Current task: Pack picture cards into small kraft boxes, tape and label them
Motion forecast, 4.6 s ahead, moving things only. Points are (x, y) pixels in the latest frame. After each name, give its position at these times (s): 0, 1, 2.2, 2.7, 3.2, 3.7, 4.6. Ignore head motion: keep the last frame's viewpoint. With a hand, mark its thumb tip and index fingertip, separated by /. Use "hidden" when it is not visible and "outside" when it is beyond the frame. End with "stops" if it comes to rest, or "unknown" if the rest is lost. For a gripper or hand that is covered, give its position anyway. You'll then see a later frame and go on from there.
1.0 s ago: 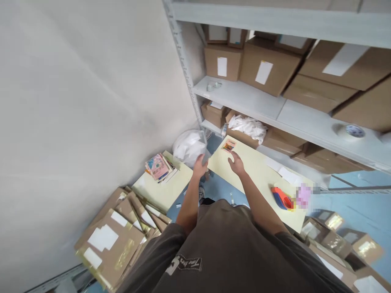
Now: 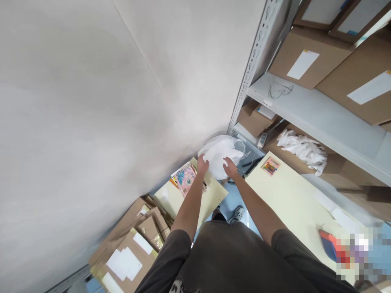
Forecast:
white foam wrapping sheet: (215, 165) (210, 170) (335, 208) (334, 201) (322, 196) (321, 204) (289, 202)
left hand: (208, 160)/(205, 154) (207, 166)/(207, 164) (335, 203)/(326, 201) (334, 193)/(321, 187) (314, 182)/(304, 174) (304, 181)/(300, 177) (272, 197)/(269, 191)
right hand: (223, 164)/(222, 159) (213, 161)/(216, 162) (358, 233)/(350, 226) (353, 226)/(339, 214) (345, 224)/(337, 224) (369, 225)/(348, 230) (316, 214)/(312, 211)

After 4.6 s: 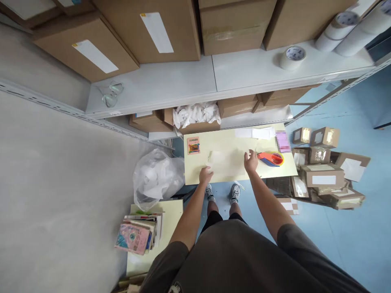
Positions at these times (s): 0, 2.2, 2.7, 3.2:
orange picture card pack: (194, 146) (219, 159) stops
right hand: (245, 153)/(245, 151) (220, 165)/(222, 164) (219, 171)/(217, 162) (221, 169)/(216, 161)

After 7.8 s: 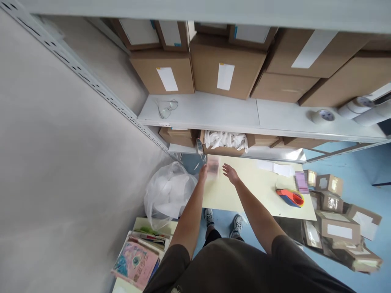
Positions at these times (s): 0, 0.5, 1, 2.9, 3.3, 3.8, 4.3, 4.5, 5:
orange picture card pack: (221, 170) (213, 165) stops
white foam wrapping sheet: (221, 171) (213, 165) stops
small kraft box with white labels: hidden hidden outside outside (252, 220) (250, 179) (242, 184) (257, 187) (269, 189)
right hand: (227, 164)/(223, 163) (235, 179)/(229, 172) (207, 247)/(198, 232) outside/(196, 276) (275, 215)/(262, 191) (271, 191)/(268, 176) (246, 213)/(243, 193) (262, 202)/(258, 194) (281, 197)/(276, 184)

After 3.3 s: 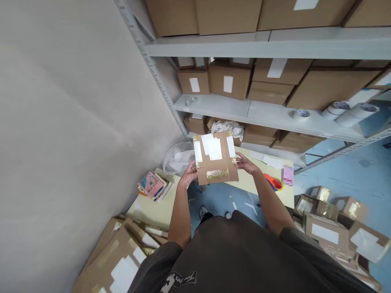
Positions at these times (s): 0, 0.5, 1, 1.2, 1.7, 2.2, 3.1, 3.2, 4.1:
small kraft box with white labels: (216, 158) (228, 146) (225, 154) (233, 154) (240, 154) (238, 158) (235, 157) (235, 158) (233, 162)
left hand: (199, 173)/(196, 160) (213, 153)/(213, 146) (221, 158)/(218, 153) (230, 154)/(227, 148) (226, 151)/(226, 145) (225, 153)/(225, 150) (229, 155)/(228, 148) (229, 155)/(228, 149) (228, 158)/(228, 155)
right hand: (235, 165)/(233, 153) (242, 158)/(245, 151) (225, 177)/(227, 165) (238, 169)/(237, 165) (250, 165)/(251, 159) unknown

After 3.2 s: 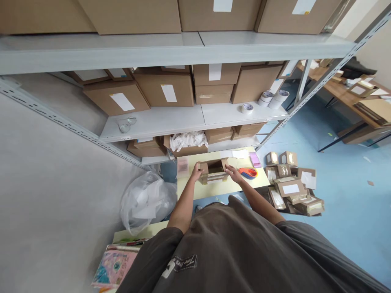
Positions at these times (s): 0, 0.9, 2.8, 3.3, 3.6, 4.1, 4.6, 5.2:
orange and blue tape dispenser: (247, 173) (247, 173) (246, 167) (221, 166) (223, 167) (224, 170) (222, 170) (226, 167)
left hand: (205, 170)/(201, 162) (206, 172)/(204, 169) (208, 168)/(205, 166) (207, 169)/(206, 170) (206, 168)/(200, 168) (214, 163)/(212, 166) (207, 163)/(204, 162) (199, 165)/(199, 165)
right hand: (225, 170)/(225, 166) (225, 173)/(227, 171) (248, 167)/(248, 168) (221, 168)/(223, 167) (223, 169)/(224, 169) (224, 172)/(225, 171) (222, 171)/(224, 171) (225, 170)/(229, 168)

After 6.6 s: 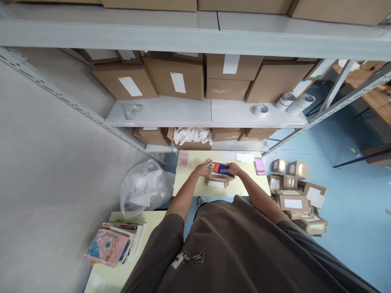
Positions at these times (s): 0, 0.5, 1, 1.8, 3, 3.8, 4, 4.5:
orange and blue tape dispenser: (223, 169) (239, 170) (247, 173) (249, 177) stops
small kraft box with white labels: (217, 176) (219, 173) (220, 173) (220, 173) (217, 166) stops
left hand: (210, 177)/(213, 164) (211, 177)/(213, 162) (212, 176)/(213, 161) (213, 168)/(212, 161) (211, 175)/(205, 166) (209, 176)/(204, 163) (212, 164)/(211, 156) (213, 179)/(207, 162)
right hand: (220, 172)/(225, 172) (236, 173)/(242, 172) (241, 175)/(248, 173) (235, 171)/(237, 169) (227, 175)/(229, 168) (236, 178)/(236, 165) (233, 167)/(229, 159) (226, 176)/(226, 160)

